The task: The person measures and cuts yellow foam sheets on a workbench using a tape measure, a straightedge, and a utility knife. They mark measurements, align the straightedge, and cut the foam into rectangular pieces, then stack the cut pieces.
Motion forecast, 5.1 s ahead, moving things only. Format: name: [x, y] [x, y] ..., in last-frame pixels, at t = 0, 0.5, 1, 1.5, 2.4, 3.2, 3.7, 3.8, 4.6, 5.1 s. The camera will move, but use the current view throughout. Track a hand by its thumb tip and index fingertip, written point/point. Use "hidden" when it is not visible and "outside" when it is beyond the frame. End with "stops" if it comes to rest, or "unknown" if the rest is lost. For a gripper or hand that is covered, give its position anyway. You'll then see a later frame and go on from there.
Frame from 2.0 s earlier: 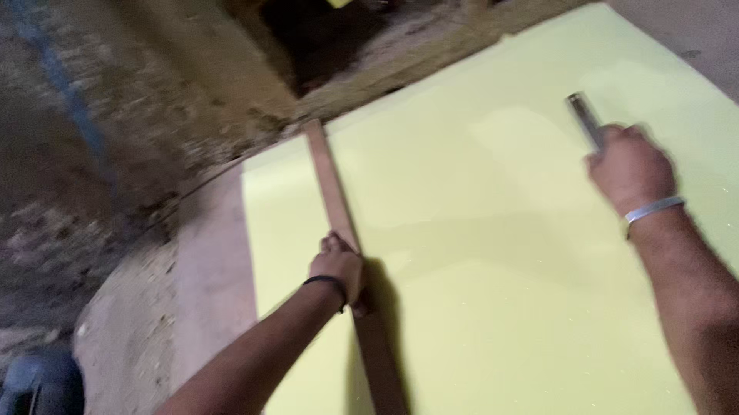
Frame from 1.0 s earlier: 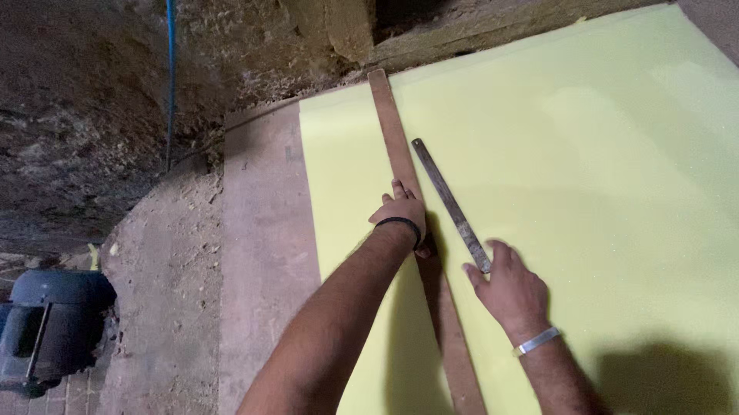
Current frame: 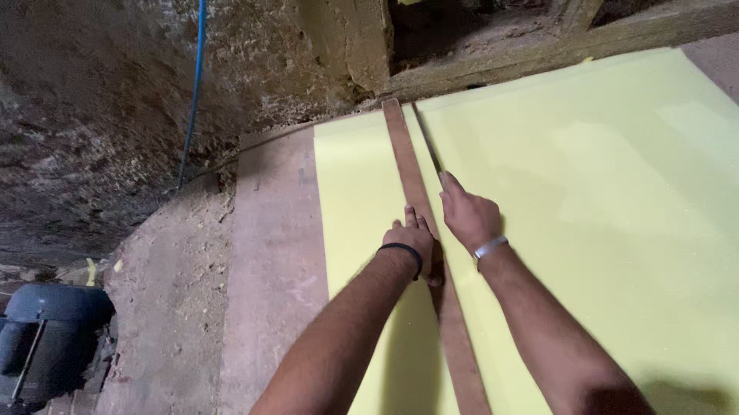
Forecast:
long wooden straightedge: [440, 282] [441, 270] [435, 262] [433, 273] [449, 299] outside outside outside outside outside
long metal cutting blade: [431, 148] [411, 139] [409, 146] [410, 158] [451, 264] outside outside outside outside outside
left hand: [434, 288]/[417, 214] [440, 281]/[417, 212] [438, 279]/[415, 209] [433, 280]/[412, 206] [470, 410]/[449, 313] outside outside outside outside outside
right hand: [444, 197]/[449, 175] [422, 180]/[421, 161] [421, 179]/[417, 160] [422, 193]/[417, 173] [466, 327]/[464, 294] outside outside outside outside outside

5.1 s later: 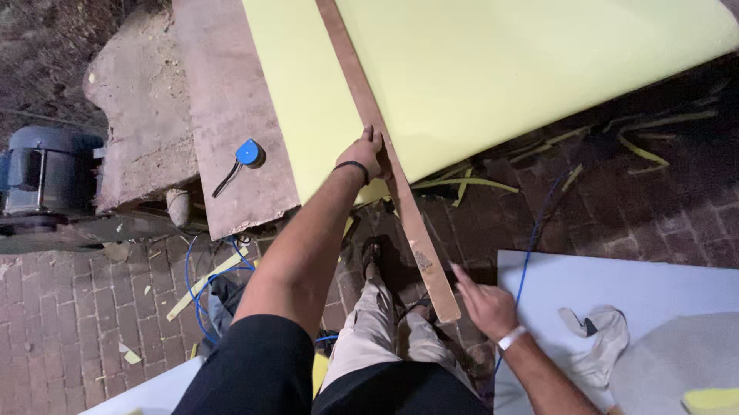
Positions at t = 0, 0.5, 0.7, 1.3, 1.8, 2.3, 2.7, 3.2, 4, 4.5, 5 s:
long wooden straightedge: [367, 110] [366, 88] [369, 75] [325, 75] [266, 139] [276, 143] [348, 2] stops
long metal cutting blade: [440, 242] [419, 149] [396, 157] [359, 149] [283, 192] [226, 197] [182, 199] [166, 233] outside outside outside
narrow yellow foam strip: [306, 81] [306, 81] [305, 54] [77, 119] [152, 210] [143, 245] [148, 312] [181, 306] outside outside outside
left hand: [381, 178]/[378, 131] [356, 193]/[366, 201] [356, 168]/[361, 175] [109, 255]/[100, 258] [198, 328]/[184, 330] [175, 373]/[163, 370] outside outside [340, 398]/outside outside [641, 409]/outside
right hand: [463, 288]/[458, 264] [440, 229]/[436, 227] [416, 205]/[411, 210] [397, 206]/[393, 216] [310, 234]/[309, 242] [269, 244]/[272, 246] [211, 234]/[208, 241] [214, 267]/[215, 271] [325, 401]/[331, 409] outside outside

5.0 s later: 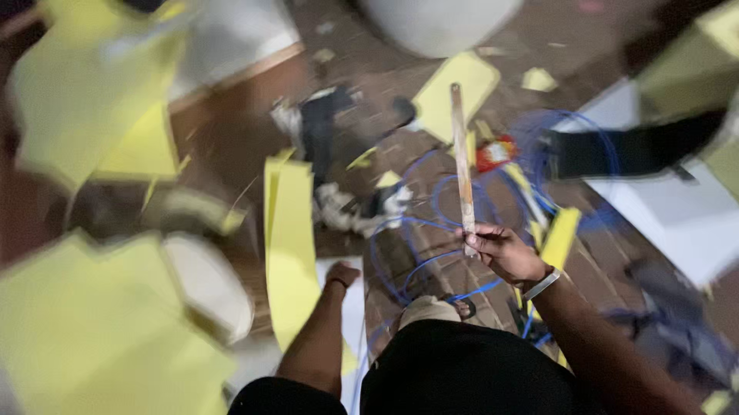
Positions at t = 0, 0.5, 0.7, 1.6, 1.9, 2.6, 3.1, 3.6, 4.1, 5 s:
long metal cutting blade: [462, 167] outside outside outside outside hidden hidden outside outside outside
narrow yellow foam strip: [294, 254] hidden hidden hidden hidden hidden outside stops
large yellow foam sheet: [104, 334] [104, 334] [104, 334] [104, 334] [104, 334] [104, 334] [104, 334] [104, 334] [104, 334] outside
left hand: [364, 272]/[355, 266] [592, 259]/[596, 254] [699, 380]/[707, 379] outside outside outside outside outside outside outside
right hand: [470, 239]/[460, 233] outside outside outside outside outside outside outside outside outside

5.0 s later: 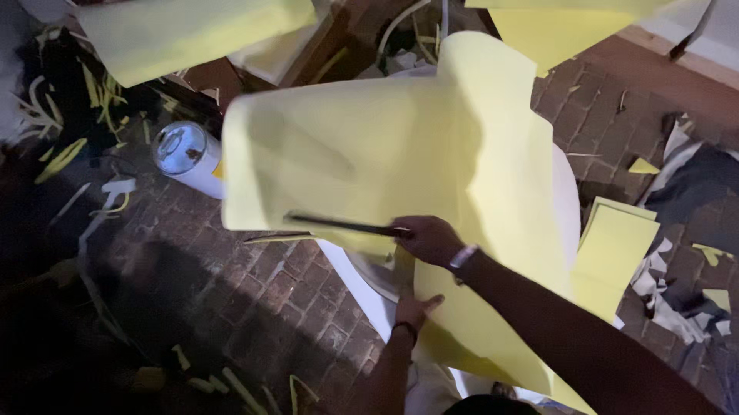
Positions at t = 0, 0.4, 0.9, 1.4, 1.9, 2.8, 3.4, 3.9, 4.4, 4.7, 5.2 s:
long metal cutting blade: [349, 225] [527, 177] [466, 56] outside outside hidden hidden outside outside outside outside
large yellow foam sheet: [502, 219] [520, 195] [592, 112] outside outside outside outside outside outside outside outside
left hand: [444, 298]/[416, 279] [522, 306]/[510, 255] [527, 281]/[482, 210] outside outside outside outside outside outside outside outside
right hand: [400, 238]/[397, 223] [509, 231]/[542, 218] [477, 165]/[483, 128] outside outside outside outside outside outside outside outside

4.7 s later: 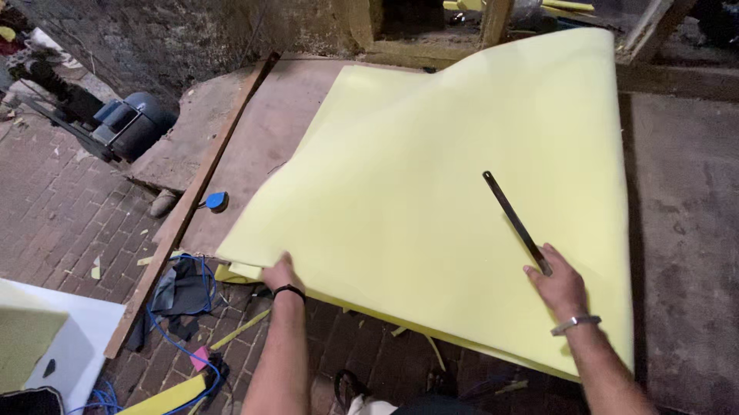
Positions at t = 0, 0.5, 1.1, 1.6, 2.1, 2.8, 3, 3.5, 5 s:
long metal cutting blade: [516, 222] [621, 206] [518, 235] [425, 262] [531, 271] [580, 254] [570, 230] [637, 176] [672, 140]
large yellow foam sheet: [456, 196] [442, 190] [564, 230] [428, 168] [415, 189] [395, 196] [397, 185] [447, 174] [448, 165]
left hand: [289, 252]/[282, 252] [369, 284]/[367, 290] [442, 249]/[439, 247] [304, 163]/[301, 166] [291, 222]/[286, 211] [319, 219]/[312, 203] [349, 306]/[359, 260] [387, 288]/[419, 270] [285, 137]/[281, 138]
right hand: [528, 266]/[542, 246] [599, 240]/[624, 246] [721, 325]/outside [399, 311]/[420, 302] [484, 294]/[514, 311] [571, 301]/[574, 302] [567, 264]/[567, 265] [627, 219]/[619, 208] [666, 190]/[661, 181]

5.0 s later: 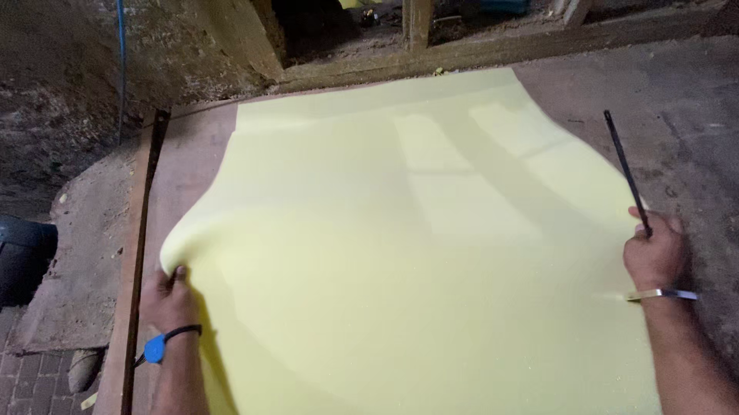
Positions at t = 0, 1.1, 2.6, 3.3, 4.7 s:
long metal cutting blade: [627, 171] [612, 155] [578, 224] [575, 219] outside
large yellow foam sheet: [404, 254] [400, 225] [387, 251] [409, 263] [449, 251]
left hand: [188, 269]/[182, 268] [201, 235]/[193, 236] [410, 317]/[387, 287] [492, 379]/[473, 335] outside/[592, 375]
right hand: [635, 227]/[626, 216] [606, 208]/[601, 195] [578, 255]/[574, 244] [582, 263]/[590, 252] outside

